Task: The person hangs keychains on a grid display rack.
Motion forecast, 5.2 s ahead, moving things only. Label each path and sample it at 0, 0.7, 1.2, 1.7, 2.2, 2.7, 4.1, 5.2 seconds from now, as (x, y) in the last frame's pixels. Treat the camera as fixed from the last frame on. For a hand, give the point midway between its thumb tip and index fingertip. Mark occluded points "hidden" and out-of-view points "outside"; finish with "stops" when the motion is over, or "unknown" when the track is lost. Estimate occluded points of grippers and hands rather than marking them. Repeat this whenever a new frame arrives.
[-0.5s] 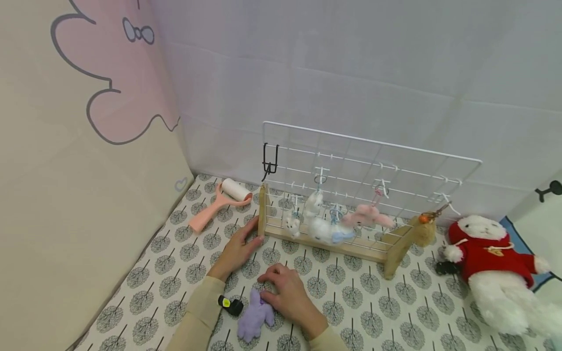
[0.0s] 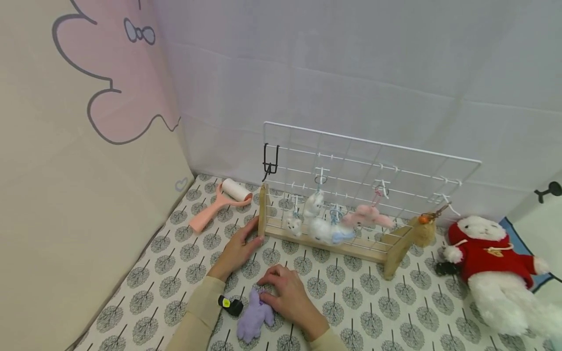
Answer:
purple plush keychain: (256, 315) (256, 315) (256, 315) (255, 315) (260, 288) (261, 263) (255, 211) (255, 201)
right hand: (258, 291) (261, 297) (265, 300) (267, 295) (267, 276) (271, 257) (265, 196) (266, 187)

